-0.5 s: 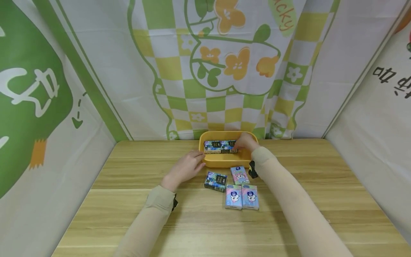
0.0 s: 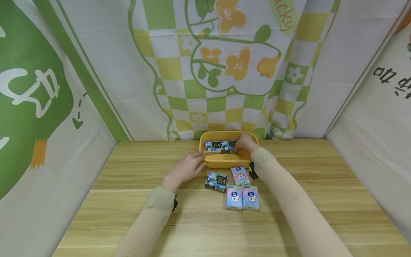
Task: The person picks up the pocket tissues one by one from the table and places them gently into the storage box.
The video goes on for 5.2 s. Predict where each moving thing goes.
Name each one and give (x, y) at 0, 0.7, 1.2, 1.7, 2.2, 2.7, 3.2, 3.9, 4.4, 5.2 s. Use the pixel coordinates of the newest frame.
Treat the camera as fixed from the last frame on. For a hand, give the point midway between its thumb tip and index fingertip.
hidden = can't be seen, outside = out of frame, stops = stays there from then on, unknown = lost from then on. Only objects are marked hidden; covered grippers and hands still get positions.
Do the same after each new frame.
right hand: (229, 148) (228, 149) (228, 149) (228, 146) (230, 142) (231, 140) (232, 143) (233, 149) (231, 155) (224, 169)

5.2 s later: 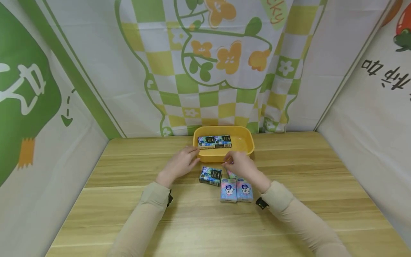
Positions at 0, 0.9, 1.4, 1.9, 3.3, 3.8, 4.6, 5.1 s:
dark blue floral tissue pack: (211, 176) (211, 176) (211, 176) (210, 176) (210, 176) (210, 177) (211, 174) (219, 168)
right hand: (218, 163) (210, 169) (208, 172) (208, 173) (208, 175) (208, 177) (210, 170) (217, 163)

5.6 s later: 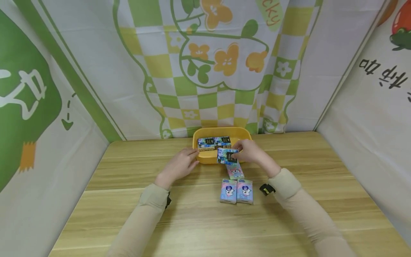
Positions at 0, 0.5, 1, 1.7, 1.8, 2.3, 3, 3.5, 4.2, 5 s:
dark blue floral tissue pack: (227, 156) (235, 147) (237, 142) stops
right hand: (226, 152) (234, 144) (236, 139) stops

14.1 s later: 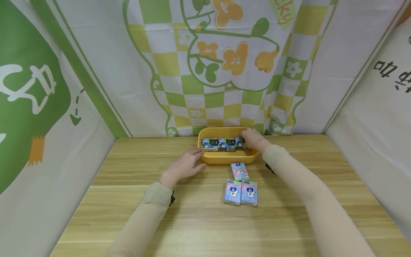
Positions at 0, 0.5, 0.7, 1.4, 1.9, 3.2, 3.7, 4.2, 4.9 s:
right hand: (234, 142) (232, 142) (233, 144) (236, 153) (240, 160) (246, 183) (247, 189) stops

